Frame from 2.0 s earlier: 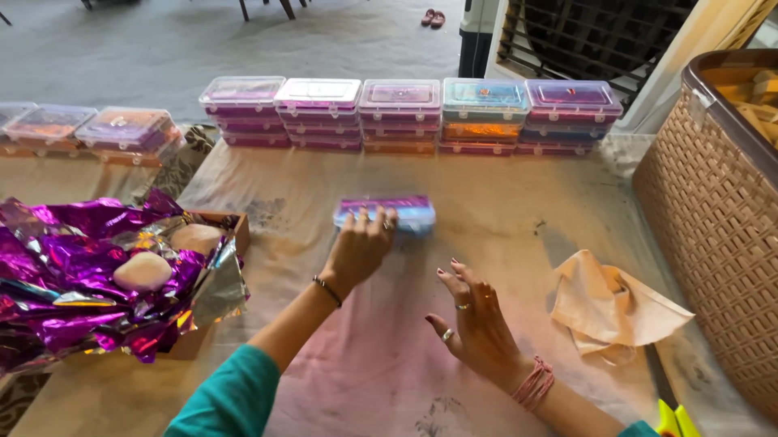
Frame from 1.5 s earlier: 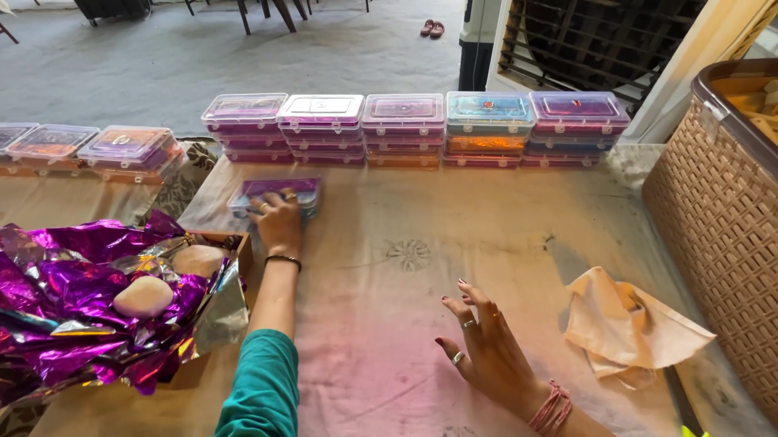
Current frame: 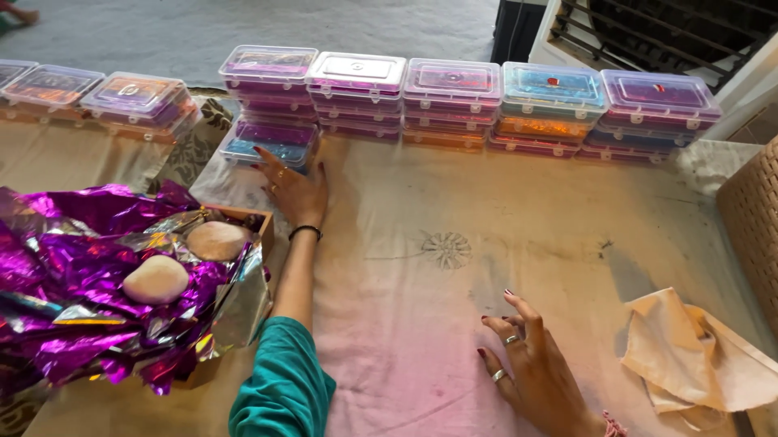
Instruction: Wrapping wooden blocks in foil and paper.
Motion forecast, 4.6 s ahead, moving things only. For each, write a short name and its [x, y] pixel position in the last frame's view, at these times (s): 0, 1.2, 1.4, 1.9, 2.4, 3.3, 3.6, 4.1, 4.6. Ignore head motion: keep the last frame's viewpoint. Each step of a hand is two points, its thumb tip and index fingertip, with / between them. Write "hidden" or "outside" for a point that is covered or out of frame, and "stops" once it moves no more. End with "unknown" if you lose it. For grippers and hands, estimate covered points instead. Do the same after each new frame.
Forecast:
long wooden block: hidden hidden hidden hidden outside outside outside [474, 281] [432, 293]
long wooden block: hidden hidden hidden hidden hidden hidden outside [482, 312] [560, 269]
left hand: [321, 160]/[255, 149] [434, 307]/[433, 283] [421, 299]/[429, 283] [428, 298]/[440, 305] [429, 301]/[440, 309] [433, 293]/[445, 298] [436, 292]/[448, 298] [445, 299]/[456, 287] [429, 285]/[428, 255]
right hand: [485, 352]/[489, 320] [481, 351]/[486, 323] [480, 353]/[483, 336] outside outside outside outside [462, 292]/[475, 267] [543, 266]/[571, 231]

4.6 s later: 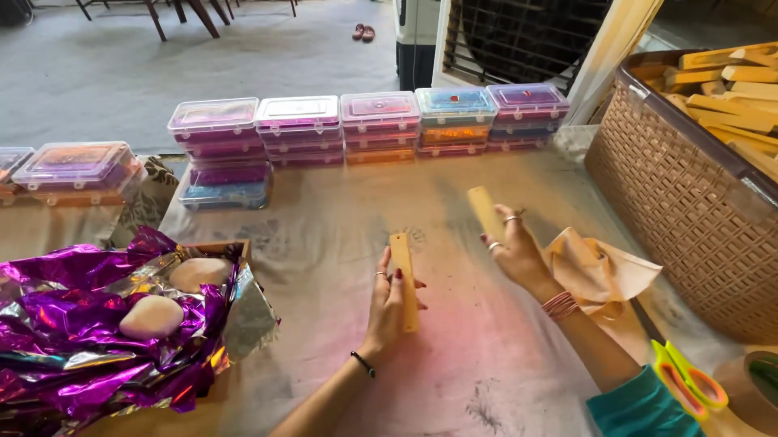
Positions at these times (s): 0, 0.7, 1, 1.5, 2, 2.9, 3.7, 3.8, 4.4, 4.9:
long wooden block: [404, 282] [391, 281] [388, 229] [415, 240] [376, 237] [408, 217] [429, 226] [447, 225] [435, 226] [398, 221]
beige cloth: [598, 272] [585, 273] [513, 222] [436, 205] [392, 229] [424, 231] [442, 214] [458, 214] [451, 213] [416, 235]
left hand: [400, 274]/[393, 252] [402, 282]/[380, 250] [399, 223]/[393, 213] [412, 223]/[417, 208] [360, 212]/[362, 196] [406, 220]/[394, 202] [430, 233]/[420, 216] [445, 238]/[434, 215] [438, 237]/[427, 219] [398, 224]/[399, 210]
right hand: [482, 237]/[494, 206] [576, 262]/[582, 231] [519, 220]/[521, 196] [421, 217]/[425, 204] [397, 243]/[390, 230] [419, 234]/[413, 224] [435, 227]/[430, 218] [456, 223]/[459, 210] [448, 222]/[440, 213] [417, 235]/[404, 230]

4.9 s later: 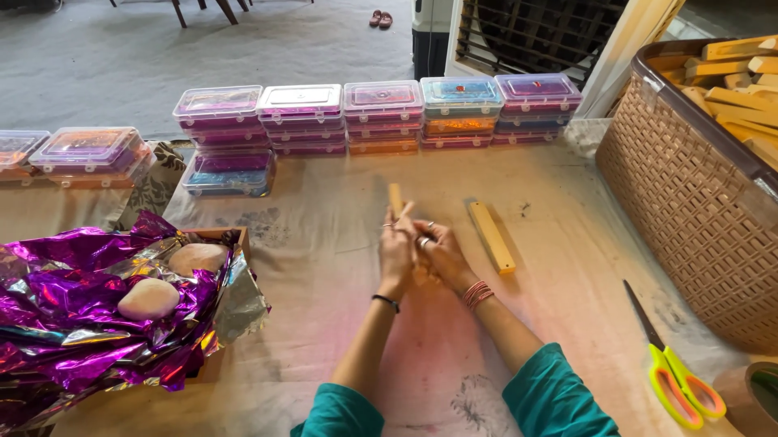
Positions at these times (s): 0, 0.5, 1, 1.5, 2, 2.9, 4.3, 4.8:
long wooden block: [399, 218] [395, 234] [410, 224] [411, 214] [391, 218] [396, 210] [423, 223] [459, 232]
beige cloth: [413, 237] [412, 242] [425, 211] [420, 217] [400, 219] [408, 211] [407, 225] [466, 216]
left hand: [398, 222]/[400, 207] [397, 221]/[396, 208] [420, 234]/[426, 230] [404, 225]/[398, 208] [394, 228]/[385, 200] [406, 220]/[395, 203] [420, 219]/[425, 209] [455, 246]/[459, 234]
right hand: [416, 235]/[404, 229] [416, 239]/[409, 240] [436, 224]/[432, 223] [425, 222]/[423, 207] [403, 231]/[398, 219] [409, 228]/[402, 217] [427, 219]/[416, 217] [485, 211]/[476, 208]

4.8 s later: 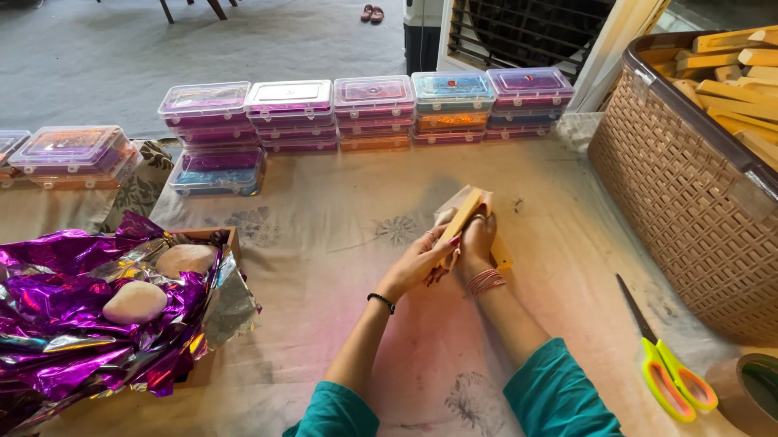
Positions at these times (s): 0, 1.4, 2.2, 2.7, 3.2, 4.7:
long wooden block: [455, 226] [427, 247] [406, 217] [387, 208] [433, 225] [423, 249]
beige cloth: [462, 209] [449, 213] [420, 232] [403, 218] [455, 207] [450, 202]
left hand: [451, 240]/[455, 228] [426, 224]/[435, 229] [408, 214]/[407, 217] [386, 212]/[387, 204] [427, 229]/[430, 219] [427, 237]/[423, 255]
right hand: [481, 204]/[472, 201] [452, 206]/[453, 199] [424, 224]/[414, 209] [402, 239]/[394, 221] [459, 212]/[461, 201] [444, 206]/[437, 201]

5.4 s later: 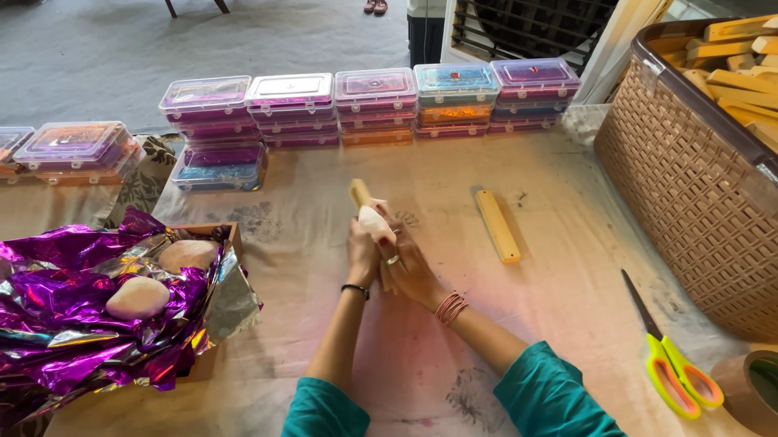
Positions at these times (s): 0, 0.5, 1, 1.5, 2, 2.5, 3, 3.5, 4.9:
long wooden block: [368, 216] [427, 231] [444, 259] [454, 231] [416, 212] [449, 223] [400, 213] [389, 215] [396, 207]
beige cloth: [377, 225] [434, 198] [469, 216] [480, 203] [431, 198] [475, 207] [442, 219] [430, 210] [414, 249]
left hand: [360, 213]/[367, 218] [415, 217]/[417, 204] [444, 228]/[447, 228] [453, 245]/[450, 234] [415, 220]/[409, 205] [441, 221]/[446, 222] [406, 219]/[406, 212] [391, 215]/[394, 215] [385, 208]/[400, 216]
right hand: [382, 240]/[373, 222] [444, 207]/[431, 207] [488, 194]/[473, 202] [505, 193]/[473, 194] [489, 196]/[473, 194] [487, 191]/[475, 195] [450, 218]/[440, 207] [446, 205]/[438, 198] [414, 230]/[411, 227]

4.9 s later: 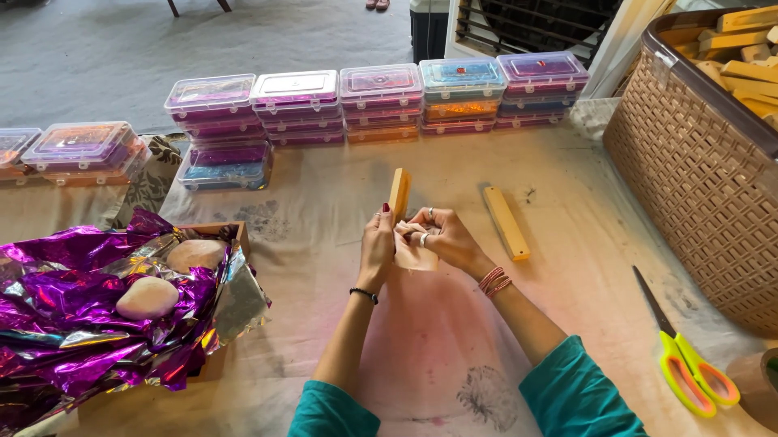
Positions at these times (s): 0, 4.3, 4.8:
long wooden block: [396, 206] [313, 244] [313, 244]
beige cloth: [415, 248] [449, 234] [442, 235]
right hand: [414, 229]/[411, 226] [452, 255]/[467, 218] [453, 266]/[467, 218]

